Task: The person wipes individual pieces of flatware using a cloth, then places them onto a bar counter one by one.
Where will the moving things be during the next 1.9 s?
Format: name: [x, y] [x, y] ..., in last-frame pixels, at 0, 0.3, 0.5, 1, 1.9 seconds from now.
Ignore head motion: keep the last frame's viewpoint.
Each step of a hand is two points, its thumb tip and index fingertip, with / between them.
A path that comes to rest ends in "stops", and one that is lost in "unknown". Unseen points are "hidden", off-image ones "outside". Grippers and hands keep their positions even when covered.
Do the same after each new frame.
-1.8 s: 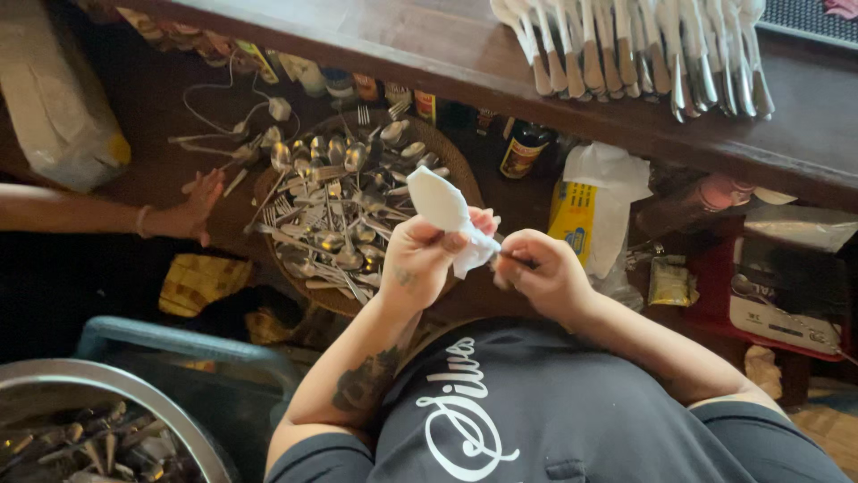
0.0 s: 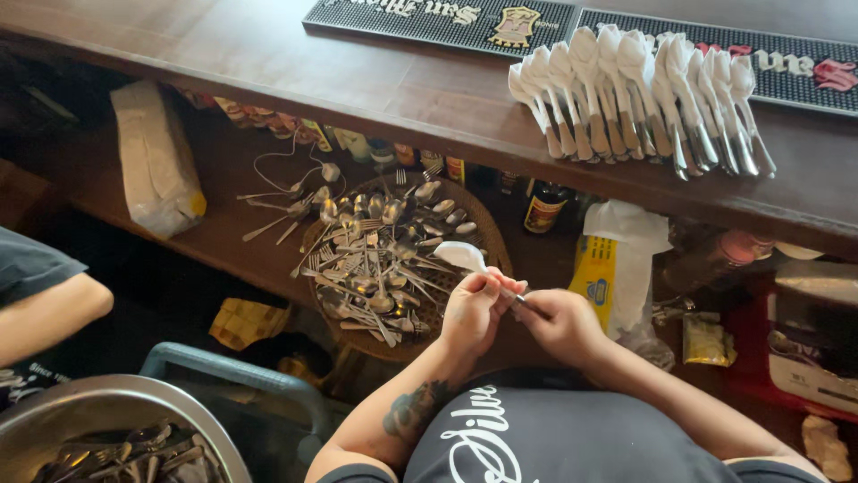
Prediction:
metal flatware wrapped in a white napkin: [483, 271] [481, 283] [479, 279] [491, 291] [484, 287]
left hand: [495, 277]/[499, 280] [500, 289]/[501, 290] [496, 289]/[500, 290] [502, 297]/[503, 303] [502, 296]/[505, 300]
right hand: [523, 311]/[521, 328] [521, 318]/[530, 322] [528, 313]/[526, 326] [527, 313]/[526, 330] [515, 314]/[513, 311]

